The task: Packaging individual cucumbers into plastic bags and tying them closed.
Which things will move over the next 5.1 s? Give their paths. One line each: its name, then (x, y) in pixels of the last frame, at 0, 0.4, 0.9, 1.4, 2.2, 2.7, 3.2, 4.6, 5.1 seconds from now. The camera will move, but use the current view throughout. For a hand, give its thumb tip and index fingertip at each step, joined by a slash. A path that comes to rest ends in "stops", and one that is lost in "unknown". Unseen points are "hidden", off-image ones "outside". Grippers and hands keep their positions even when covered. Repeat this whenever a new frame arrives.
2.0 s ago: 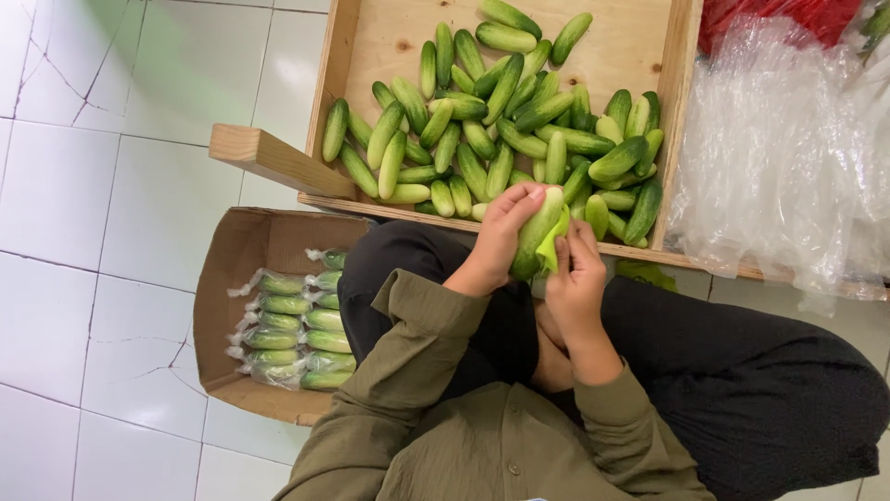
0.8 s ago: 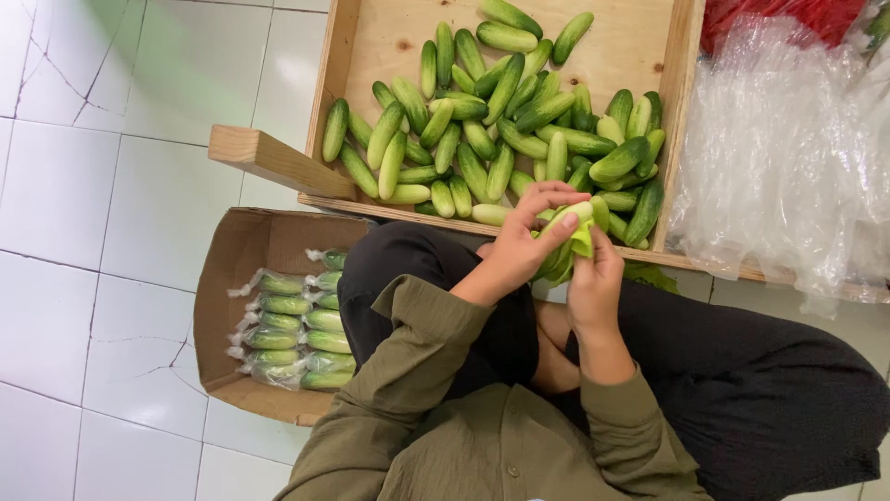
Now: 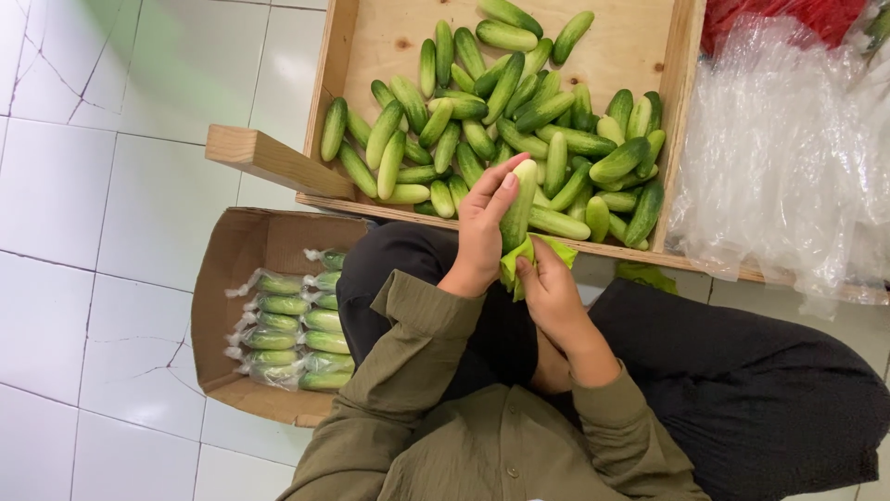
green cucumber: (517, 207) (511, 208) (547, 218) (549, 219) (571, 231) (571, 240) (569, 255) (514, 210) (525, 212)
lime green cloth: (531, 257) (528, 258) (534, 262) (539, 265) (563, 259) (573, 257) (583, 253) (521, 274) (524, 274)
left hand: (513, 177)/(523, 154) (503, 170)/(516, 153) (546, 194)/(562, 174) (552, 199)/(562, 173) (565, 208)/(594, 198) (568, 215)/(597, 204) (585, 235)/(585, 236) (483, 170)/(516, 162) (511, 170)/(534, 176)
right hand: (523, 252)/(509, 240) (520, 254)/(516, 242) (535, 252)/(517, 235) (536, 250)/(534, 233) (567, 239)/(560, 242) (596, 227)/(580, 248) (596, 218)/(586, 237) (518, 251)/(513, 247) (522, 249)/(519, 253)

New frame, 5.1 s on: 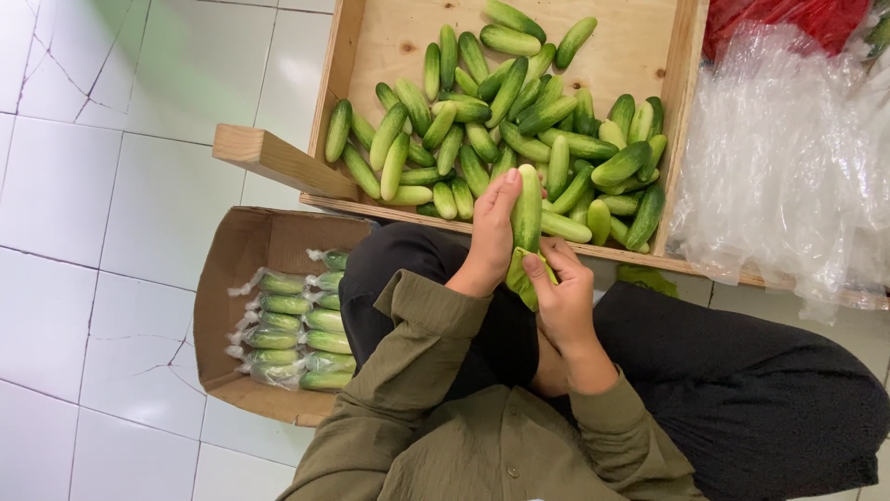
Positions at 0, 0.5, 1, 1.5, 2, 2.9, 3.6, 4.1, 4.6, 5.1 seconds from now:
green cucumber: (527, 213) (542, 216) (567, 230) (567, 244) (573, 252) (530, 206) (550, 213) (553, 215) (562, 252) (533, 211)
lime green cloth: (526, 274) (536, 269) (566, 259) (577, 256) (591, 249) (539, 243) (549, 240) (550, 248) (593, 229) (540, 243)
left hand: (514, 172)/(537, 177) (533, 181)/(548, 185) (575, 209)/(587, 202) (580, 220)/(606, 216) (592, 230)/(619, 207) (512, 180)/(544, 159) (554, 190)/(565, 170) (543, 196)/(563, 171) (576, 215)/(588, 195) (519, 183)/(538, 159)
right hand: (524, 249)/(521, 254) (534, 245)/(541, 231) (561, 236)/(566, 221) (570, 237)/(582, 216) (593, 230)/(603, 217) (529, 247)/(539, 225) (554, 243)/(561, 217) (542, 248)/(551, 233) (586, 226)/(602, 208) (529, 248)/(527, 234)

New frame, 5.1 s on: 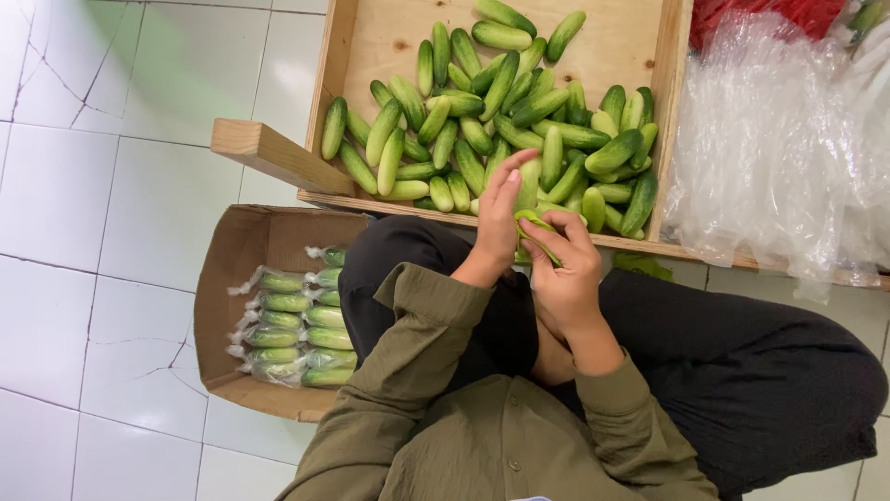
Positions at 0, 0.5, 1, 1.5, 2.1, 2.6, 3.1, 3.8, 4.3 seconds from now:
green cucumber: (527, 198) (504, 200) (622, 269) (660, 287) (666, 293) (651, 291) (655, 290) (659, 287) (601, 295)
lime green cloth: (535, 232) (540, 216) (519, 189) stops
clear plastic bag: hidden hidden hidden hidden hidden (713, 167) (678, 181) (657, 225) (603, 230)
left hand: (512, 171)/(530, 146) (485, 170)/(490, 149) (621, 244)/(639, 226) (655, 208)/(666, 212) (730, 207)/(727, 190) (701, 196)/(686, 198) (648, 206)/(647, 202) (620, 251)/(628, 249) (589, 210)/(589, 199)
right hand: (524, 233)/(521, 218) (557, 209)/(562, 187) (639, 256)/(634, 235) (679, 264)/(645, 263) (687, 272)/(655, 269) (672, 267)/(640, 268) (674, 267)/(647, 267) (641, 263)/(652, 260) (573, 292)/(604, 272)

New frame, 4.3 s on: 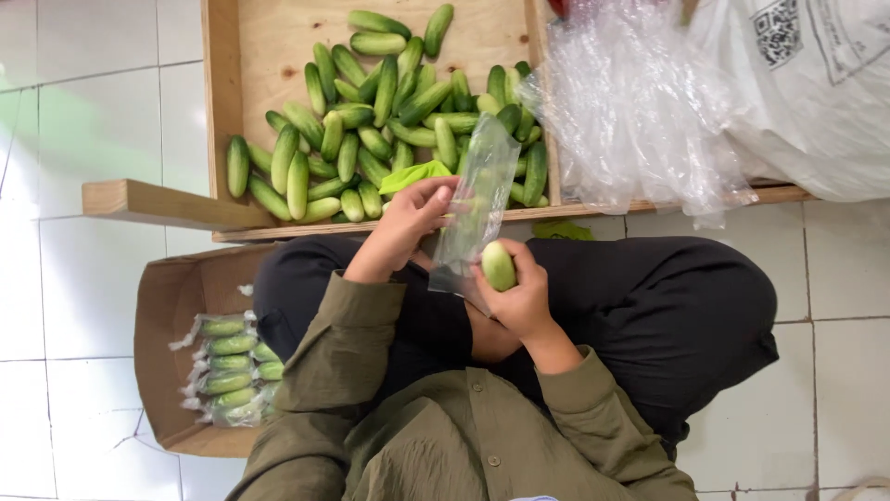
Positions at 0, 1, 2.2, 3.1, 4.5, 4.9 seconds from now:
green cucumber: (498, 266) (551, 216) (562, 238) (455, 221) (453, 242) (388, 195)
clear plastic bag: (476, 205) (460, 191) (468, 201) (474, 233) (457, 233) (363, 140)
left hand: (451, 188)/(461, 178) (448, 213)/(427, 199) (436, 201)/(450, 186) (471, 246)/(471, 205) (478, 278)/(475, 241) (419, 188)/(423, 182)
right hand: (473, 269)/(494, 243) (540, 252)/(583, 216) (554, 255)/(582, 227) (442, 235)/(467, 190) (432, 207)/(455, 213) (434, 227)/(453, 174)

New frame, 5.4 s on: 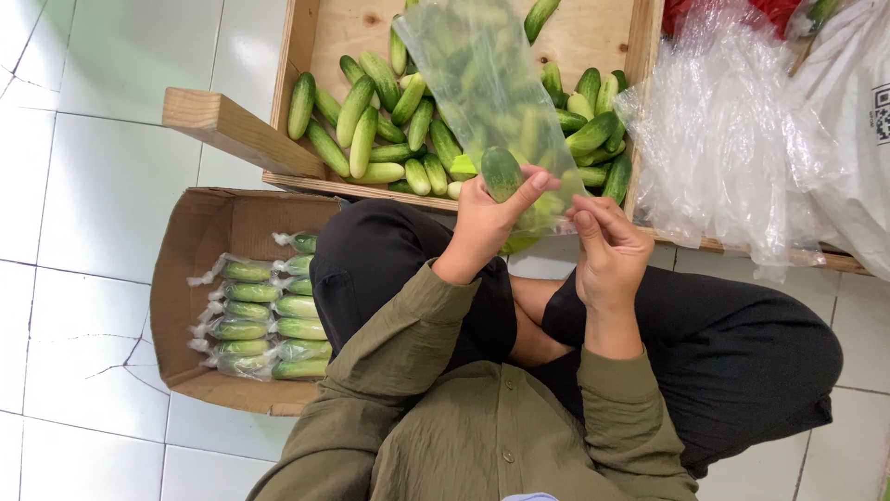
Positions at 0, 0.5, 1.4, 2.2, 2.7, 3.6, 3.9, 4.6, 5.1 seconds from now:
green cucumber: (503, 178) (539, 200) (559, 218) (522, 189) (500, 204) (499, 210) (488, 206) (523, 189) (518, 207)
clear plastic bag: (494, 118) (589, 150) (630, 177) (516, 127) (489, 124) (479, 128) (468, 127) (512, 119) (493, 129)
left hand: (553, 175)/(549, 171) (577, 229)/(563, 208) (584, 248)/(556, 238) (567, 197)/(560, 157) (510, 174)/(525, 149) (485, 159)/(505, 148) (486, 161)/(506, 160) (501, 158)/(528, 135) (518, 175)/(534, 144)
right hand: (578, 211)/(582, 197) (578, 229)/(575, 180) (766, 128)/(759, 131) (553, 217)/(556, 196) (554, 224)/(536, 195) (561, 244)/(538, 196) (501, 275)/(490, 232) (538, 231)/(542, 207) (541, 244)/(549, 213)

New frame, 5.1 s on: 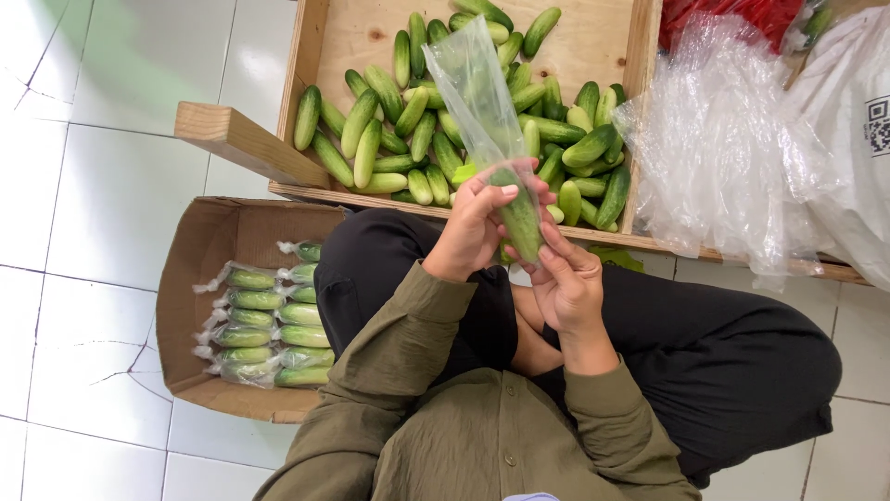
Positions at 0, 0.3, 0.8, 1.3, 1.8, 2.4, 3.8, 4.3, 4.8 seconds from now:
green cucumber: (517, 217) (518, 209) (500, 240) (501, 285) (492, 297) (491, 318) (528, 242) (569, 296) (587, 264)
clear plastic bag: (494, 142) (497, 144) (485, 164) (555, 235) (565, 254) (556, 292) (572, 240) (569, 282) (584, 260)
left hand: (517, 187)/(533, 156) (533, 192)/(532, 168) (495, 165)/(519, 176) (565, 247)/(553, 269) (568, 259)/(540, 287) (572, 292)/(534, 309) (561, 235)/(559, 226) (569, 258)/(570, 254) (553, 209)/(553, 209)
right hand: (540, 254)/(549, 224) (528, 248)/(548, 218) (519, 254)/(513, 237) (540, 250)/(544, 227) (717, 196)/(690, 169) (583, 298)/(578, 287) (639, 242)/(639, 242) (557, 241)/(560, 236) (557, 231)/(540, 236)

